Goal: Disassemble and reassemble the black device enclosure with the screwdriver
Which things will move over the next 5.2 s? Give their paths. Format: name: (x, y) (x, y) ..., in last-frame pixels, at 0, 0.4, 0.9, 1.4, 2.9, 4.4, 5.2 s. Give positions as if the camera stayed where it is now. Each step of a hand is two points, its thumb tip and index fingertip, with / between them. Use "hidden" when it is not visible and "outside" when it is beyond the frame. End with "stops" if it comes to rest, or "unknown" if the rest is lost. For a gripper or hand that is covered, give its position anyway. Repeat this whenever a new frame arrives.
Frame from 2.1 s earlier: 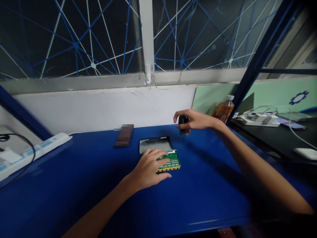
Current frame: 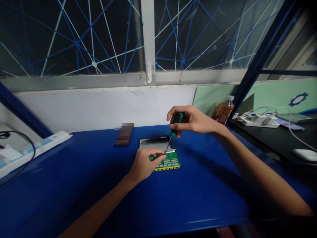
right hand: (172, 128)/(170, 122) (172, 128)/(170, 122) (172, 128)/(170, 121) (171, 131)/(168, 125) (175, 133)/(172, 128) (177, 136)/(171, 130) (170, 135)/(173, 131)

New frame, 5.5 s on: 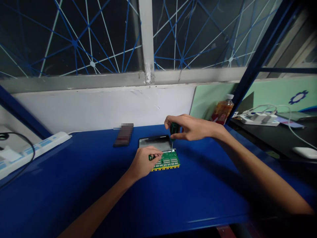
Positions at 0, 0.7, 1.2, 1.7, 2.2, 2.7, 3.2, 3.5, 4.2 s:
left hand: (161, 157)/(165, 155) (161, 154)/(164, 153) (160, 154)/(163, 155) (162, 152)/(164, 155) (160, 151)/(160, 159) (163, 154)/(163, 161) (161, 155)/(163, 157) (160, 154)/(163, 155) (158, 148)/(157, 155)
right hand: (174, 137)/(168, 130) (169, 134)/(171, 128) (171, 135)/(173, 128) (171, 137)/(169, 127) (174, 135)/(166, 126) (174, 137)/(165, 126) (175, 135)/(166, 127) (168, 132)/(170, 127) (175, 136)/(169, 129)

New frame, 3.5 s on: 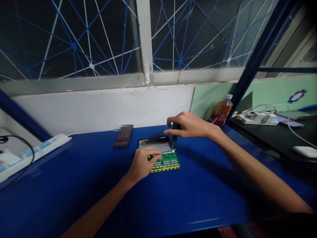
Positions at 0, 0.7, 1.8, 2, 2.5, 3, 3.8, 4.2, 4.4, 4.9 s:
left hand: (159, 155)/(162, 156) (158, 149)/(156, 156) (159, 151)/(157, 161) (159, 151)/(157, 161) (159, 151)/(157, 161) (159, 152)/(157, 162) (159, 152)/(157, 162) (160, 153)/(157, 162) (161, 153)/(159, 161) (161, 156)/(160, 159)
right hand: (167, 133)/(169, 128) (174, 137)/(169, 130) (174, 139)/(173, 131) (175, 139)/(175, 132) (176, 139)/(170, 133) (176, 138)/(172, 130) (168, 139)/(172, 133) (168, 138)/(169, 131) (173, 143)/(167, 133) (174, 144)/(168, 135)

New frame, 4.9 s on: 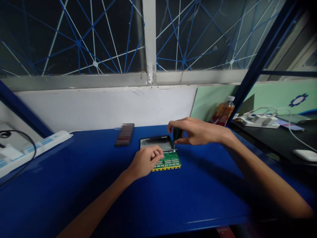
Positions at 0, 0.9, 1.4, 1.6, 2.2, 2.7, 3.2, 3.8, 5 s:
green and black screwdriver: (177, 136) (178, 134) (177, 133) (178, 133) (178, 133) (177, 121) (175, 124) (177, 123) (179, 122)
left hand: (163, 156)/(161, 158) (161, 154)/(164, 156) (162, 152)/(164, 155) (161, 150)/(163, 153) (163, 152)/(164, 156) (156, 140)/(156, 147) (154, 139)/(154, 146) (156, 138)/(154, 147) (155, 139)/(152, 150)
right hand: (177, 143)/(171, 135) (177, 141)/(174, 133) (178, 139)/(172, 130) (175, 139)/(175, 132) (173, 139)/(176, 131) (176, 123)/(181, 115) (173, 127)/(177, 119) (174, 128)/(179, 120) (178, 126)/(183, 117)

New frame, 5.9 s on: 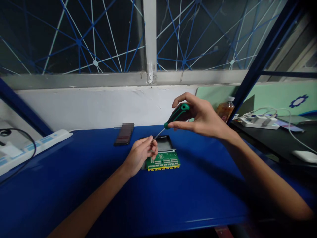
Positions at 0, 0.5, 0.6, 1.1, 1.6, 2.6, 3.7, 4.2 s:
green and black screwdriver: (171, 120) (162, 128) (161, 129) (156, 133) (155, 135) (151, 133) stops
left hand: (153, 137)/(156, 146) (157, 151)/(162, 146) (156, 150)/(161, 148) (155, 151)/(159, 151) (154, 150)/(157, 150) stops
right hand: (173, 127)/(175, 109) (160, 134)/(157, 120) (158, 136)/(155, 122) (155, 139)/(151, 128) (152, 142)/(150, 130) (145, 138)/(143, 127) (152, 137)/(145, 126) (151, 134)/(146, 127)

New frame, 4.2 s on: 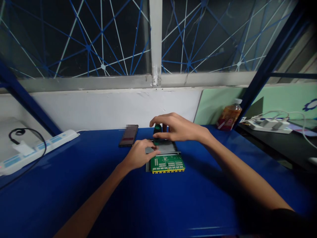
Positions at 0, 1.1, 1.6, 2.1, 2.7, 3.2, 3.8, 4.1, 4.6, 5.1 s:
green and black screwdriver: (158, 133) (158, 134) (160, 135) (157, 135) (157, 135) (159, 136) (157, 136) (156, 136) (157, 134) (171, 126)
right hand: (157, 136)/(151, 129) (151, 139)/(152, 135) (161, 140)/(151, 134) (158, 140)/(151, 133) (152, 139)/(151, 133) (160, 140)/(151, 135) (160, 143)/(149, 136) (157, 142)/(154, 138) (148, 142)/(159, 135) (166, 122)/(170, 124)

